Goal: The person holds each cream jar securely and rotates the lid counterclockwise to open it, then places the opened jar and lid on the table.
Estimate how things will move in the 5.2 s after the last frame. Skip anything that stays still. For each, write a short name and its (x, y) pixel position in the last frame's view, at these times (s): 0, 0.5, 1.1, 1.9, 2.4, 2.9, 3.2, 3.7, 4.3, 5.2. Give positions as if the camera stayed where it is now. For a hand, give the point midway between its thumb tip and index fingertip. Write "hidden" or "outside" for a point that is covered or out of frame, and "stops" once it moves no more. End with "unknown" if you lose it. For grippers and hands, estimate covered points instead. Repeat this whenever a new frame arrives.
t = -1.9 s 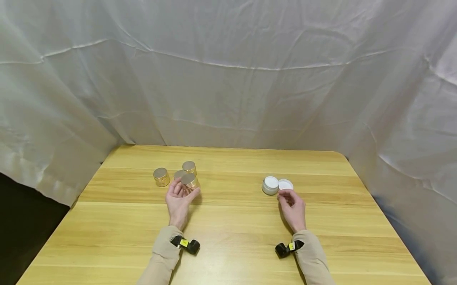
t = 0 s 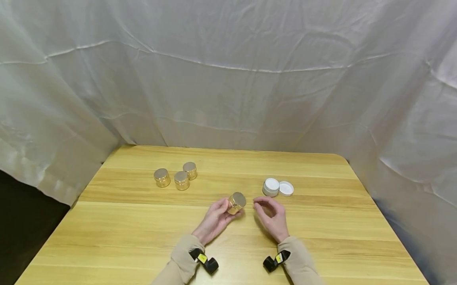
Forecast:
right hand: (256, 203) (240, 205) stops

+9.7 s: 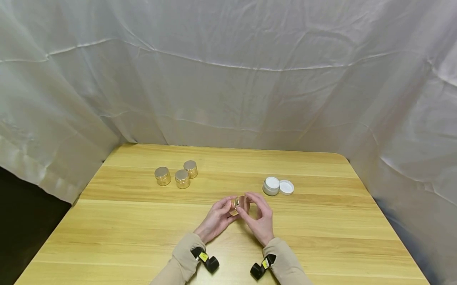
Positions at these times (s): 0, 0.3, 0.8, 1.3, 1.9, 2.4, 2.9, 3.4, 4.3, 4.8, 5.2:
gold jar lid with white lining: (242, 204) (242, 204) (243, 204) (243, 204) (243, 204) (243, 205) (243, 204) (243, 204) (254, 198) (250, 201) (250, 200)
right hand: (243, 202) (243, 203) (243, 202) (243, 202) (243, 203) (241, 203) (242, 202) (242, 201) (250, 195) stops

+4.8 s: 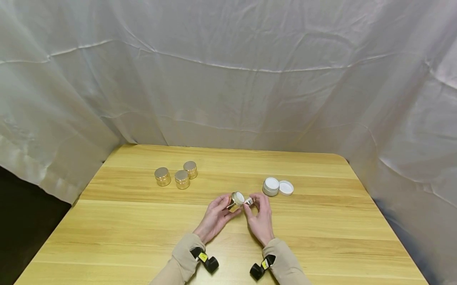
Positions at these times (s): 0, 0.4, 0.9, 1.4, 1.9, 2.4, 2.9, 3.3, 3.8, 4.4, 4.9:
gold cream jar: (236, 202) (235, 200) (234, 200) (235, 199) (234, 201) (230, 203) (229, 200) (230, 194) (232, 187) stops
gold jar lid with white lining: (250, 202) (249, 200) (249, 195) (246, 189) stops
left hand: (233, 197) (232, 197) (232, 197) (232, 198) (234, 201) (236, 202) (233, 197) (233, 192) (233, 185) stops
right hand: (248, 201) (249, 199) (249, 193) (247, 187) (247, 185) (250, 193) stops

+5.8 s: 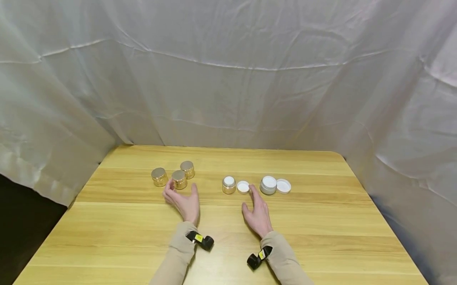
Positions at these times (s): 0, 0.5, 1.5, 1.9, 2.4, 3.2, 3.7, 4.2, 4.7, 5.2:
gold cream jar with lid: (179, 180) (180, 180) (179, 180) (183, 183) (187, 188) (197, 187) (206, 188) (216, 190) (224, 195) (231, 198)
left hand: (185, 181) (183, 179) (181, 178) (183, 181) (188, 184) (198, 186) (207, 188) (217, 194) (225, 194) (230, 195)

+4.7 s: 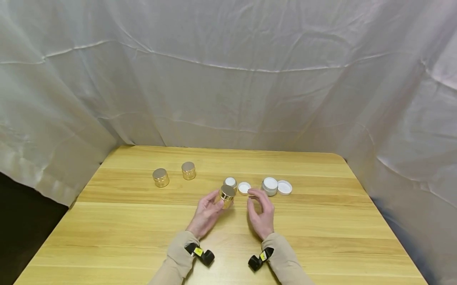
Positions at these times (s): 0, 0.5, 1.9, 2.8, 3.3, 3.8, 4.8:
gold cream jar with lid: (226, 196) (232, 199) (230, 209) stops
left hand: (227, 195) (231, 196) (234, 200) stops
right hand: (250, 196) (247, 199) (233, 206) (234, 204) stops

